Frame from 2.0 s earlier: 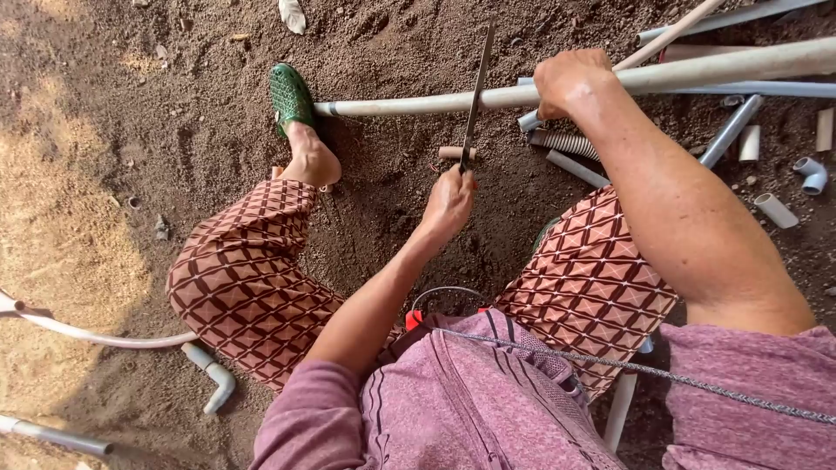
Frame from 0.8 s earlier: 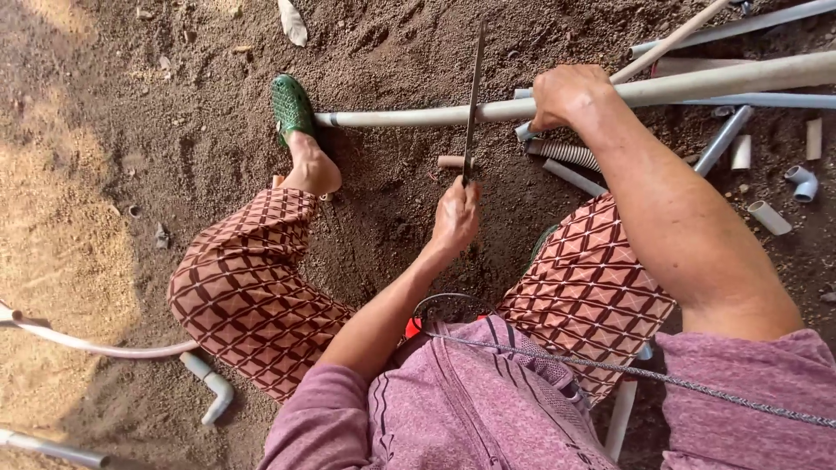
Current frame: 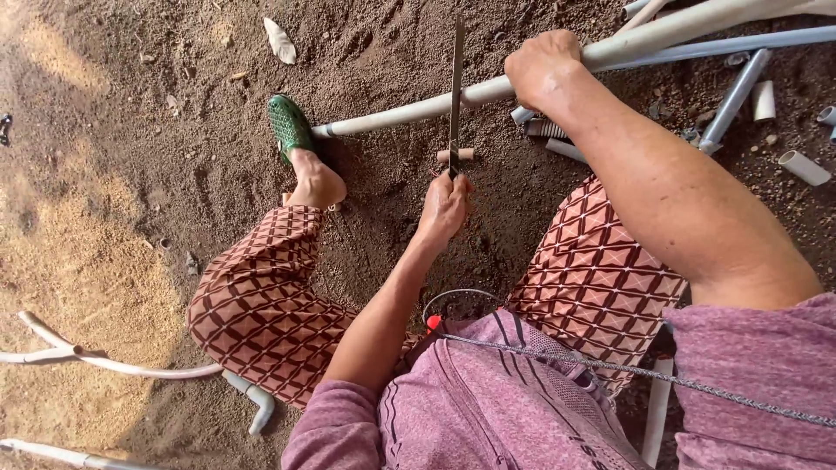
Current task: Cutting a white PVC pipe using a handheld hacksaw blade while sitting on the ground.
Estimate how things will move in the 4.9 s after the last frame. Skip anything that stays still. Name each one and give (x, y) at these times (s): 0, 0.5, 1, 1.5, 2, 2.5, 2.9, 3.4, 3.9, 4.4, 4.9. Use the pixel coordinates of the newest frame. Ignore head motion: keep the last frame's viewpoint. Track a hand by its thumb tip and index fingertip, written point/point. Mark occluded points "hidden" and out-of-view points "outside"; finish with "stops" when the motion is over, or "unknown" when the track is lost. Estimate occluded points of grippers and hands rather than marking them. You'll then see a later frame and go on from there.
hacksaw blade with black handle: (456, 98) (459, 87) (459, 111) (461, 119) (459, 127) (459, 119) stops
left hand: (462, 173)/(470, 190) (462, 162)/(469, 181) (463, 189)/(470, 210) (462, 195)/(472, 217) (463, 205)/(471, 224) (465, 195)/(472, 217) (465, 194)/(473, 213) (465, 203)/(474, 222) (463, 203)/(472, 222) (461, 195)/(469, 215) (465, 195)/(474, 215)
right hand: (540, 95)/(544, 83) (537, 111)/(540, 92) (538, 98)/(546, 89) (542, 95)/(548, 81) (538, 104)/(544, 87) (536, 118)/(542, 93) (530, 121)/(542, 91) (533, 117)/(544, 92) (529, 122)/(542, 91) (532, 115)/(546, 88) (539, 99)/(546, 83)

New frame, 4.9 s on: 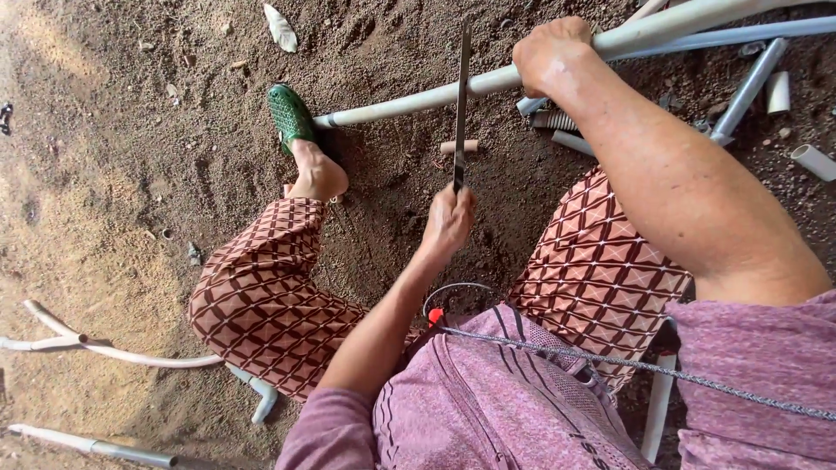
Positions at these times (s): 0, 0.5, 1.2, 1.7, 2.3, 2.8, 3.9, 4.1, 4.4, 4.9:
hacksaw blade with black handle: (461, 104) (459, 112) (458, 75) (455, 71) (465, 78) (446, 67) (452, 58) (453, 98) (453, 60) (457, 56)
left hand: (466, 187)/(474, 208) (467, 192)/(474, 211) (461, 152)/(470, 171) (460, 155)/(474, 174) (463, 170)/(476, 186) (449, 149)/(465, 162) (451, 138)/(458, 156) (452, 178)/(468, 197) (456, 150)/(463, 157) (461, 132)/(467, 157)
right hand: (542, 87)/(550, 71) (531, 109)/(543, 81) (525, 111)/(545, 88) (525, 107)/(531, 83) (522, 112)/(529, 84) (518, 108)/(528, 79) (521, 102)/(534, 74) (528, 98)/(540, 68) (519, 102)/(533, 72) (521, 103)/(541, 75)

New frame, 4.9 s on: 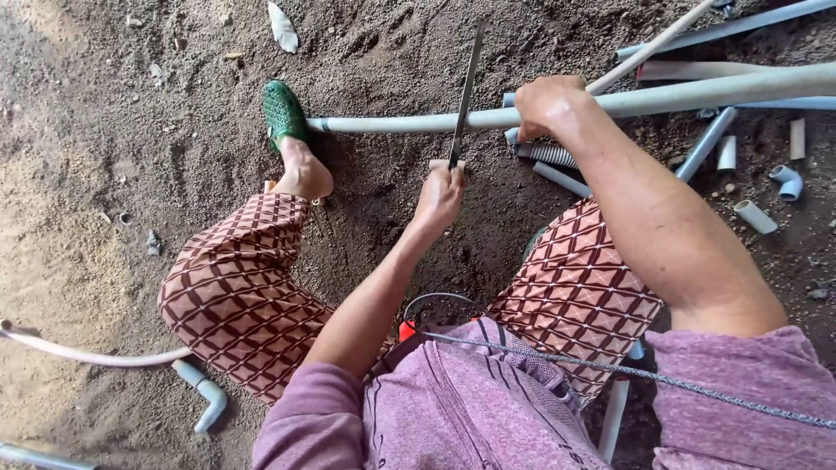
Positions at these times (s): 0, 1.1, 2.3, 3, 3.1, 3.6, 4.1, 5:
long white PVC pipe: (508, 117) (508, 118) (507, 119) (504, 120) (503, 124) (523, 147) outside (697, 184)
hacksaw blade with black handle: (466, 94) (459, 134) (463, 98) (455, 136) (457, 129) (401, 129) (317, 100) (287, 18)
left hand: (461, 163)/(464, 186) (451, 210)/(457, 229) (459, 166)/(465, 187) (445, 209)/(454, 228) (446, 201)/(455, 220) (401, 213)/(418, 229) (353, 207)/(371, 217) (313, 145)/(340, 154)
right hand: (518, 144)/(537, 122) (526, 147)/(538, 127) (517, 148)/(536, 125) (519, 150)/(533, 128) (519, 152)/(531, 132) (521, 170)/(536, 159) outside (690, 200)/(717, 186)

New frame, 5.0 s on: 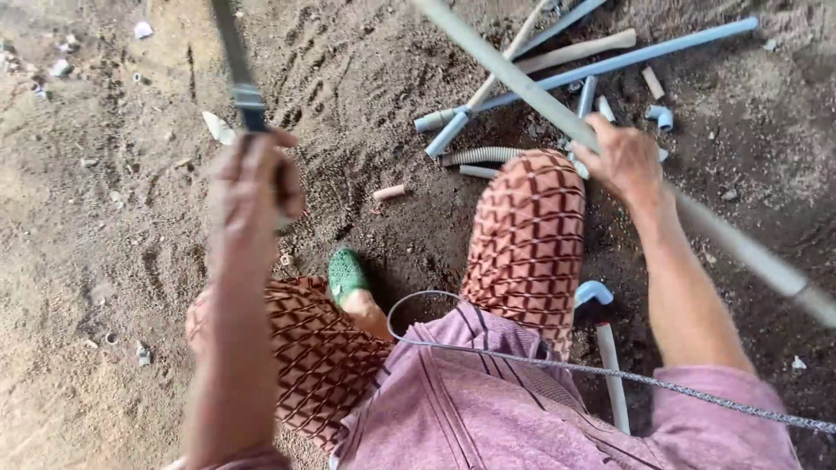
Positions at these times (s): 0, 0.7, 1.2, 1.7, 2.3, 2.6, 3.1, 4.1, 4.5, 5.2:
long white PVC pipe: (575, 128) (489, 69) (497, 98) (486, 105) (467, 130) (463, 129) (461, 131) (450, 120) (449, 117) (450, 138)
hacksaw blade with black handle: (232, 46) (378, 66) (406, 89) (402, 99) (407, 118) (403, 132) (401, 124) (389, 134) (388, 137) (380, 132)
left hand: (270, 138)/(292, 141) (400, 152)/(414, 161) (412, 163)/(428, 172) (405, 175)/(420, 184) (411, 177)/(423, 189) (408, 183)/(421, 197) (408, 180)/(416, 196) (404, 186)/(413, 199) (406, 188)/(409, 201) (392, 181)/(405, 193)
right hand: (575, 141)/(589, 125) (491, 45)/(513, 56) (516, 105)/(506, 81) (496, 111)/(508, 102) (471, 140)/(485, 127) (469, 138)/(483, 125) (470, 145)/(478, 130) (467, 127)/(467, 112) (466, 126)/(466, 111) (466, 145)/(468, 130)

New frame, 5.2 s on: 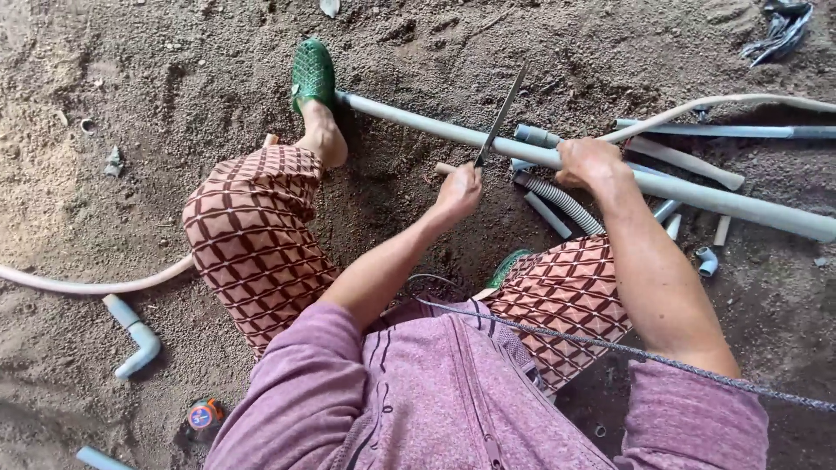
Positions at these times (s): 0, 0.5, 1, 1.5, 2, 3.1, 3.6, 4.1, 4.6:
hacksaw blade with black handle: (502, 115) (506, 112) (502, 115) (509, 119) (514, 111) (505, 127) (500, 147) stops
left hand: (481, 167)/(482, 184) (483, 167)/(482, 185) (485, 178)/(478, 184) (493, 174)/(485, 188) (492, 165)/(489, 184) (490, 188)/(486, 205) (490, 207)/(487, 220) (490, 210)/(486, 223) (490, 213)/(486, 229)
right hand: (558, 174)/(566, 161) (556, 172)/(565, 162) (550, 176)/(558, 163) (554, 145)/(566, 171) (567, 137)/(568, 164) (566, 133)/(566, 162) (568, 133)/(571, 162) stops

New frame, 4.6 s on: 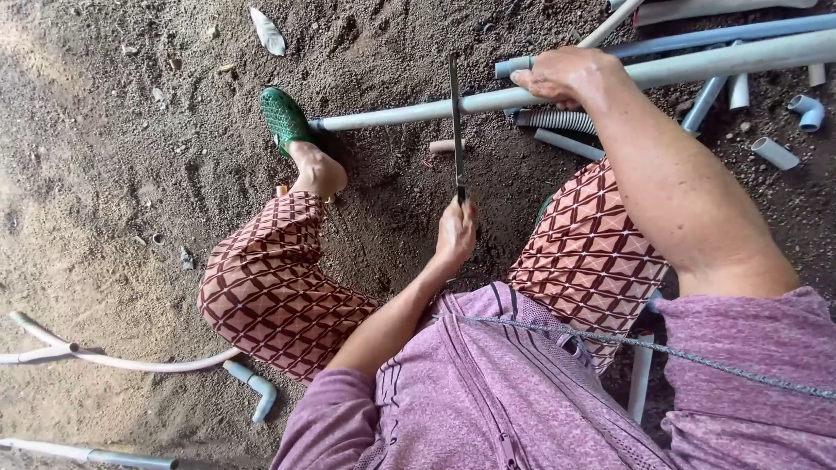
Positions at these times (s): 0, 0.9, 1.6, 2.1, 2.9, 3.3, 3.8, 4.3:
hacksaw blade with black handle: (456, 125) (452, 127) (447, 82) (447, 92) (446, 88) (446, 88) (446, 75) (443, 76)
left hand: (468, 194)/(476, 208) (464, 190)/(472, 208) (458, 158)/(469, 172) (460, 165)/(470, 181) (454, 157)/(465, 172) (456, 162)/(468, 174) (456, 149)/(466, 164) (457, 151)/(468, 164)
right hand: (519, 71)/(543, 102) (516, 75)/(537, 106) (513, 75)/(536, 104) (512, 72)/(534, 99) (508, 109)/(544, 107) stops

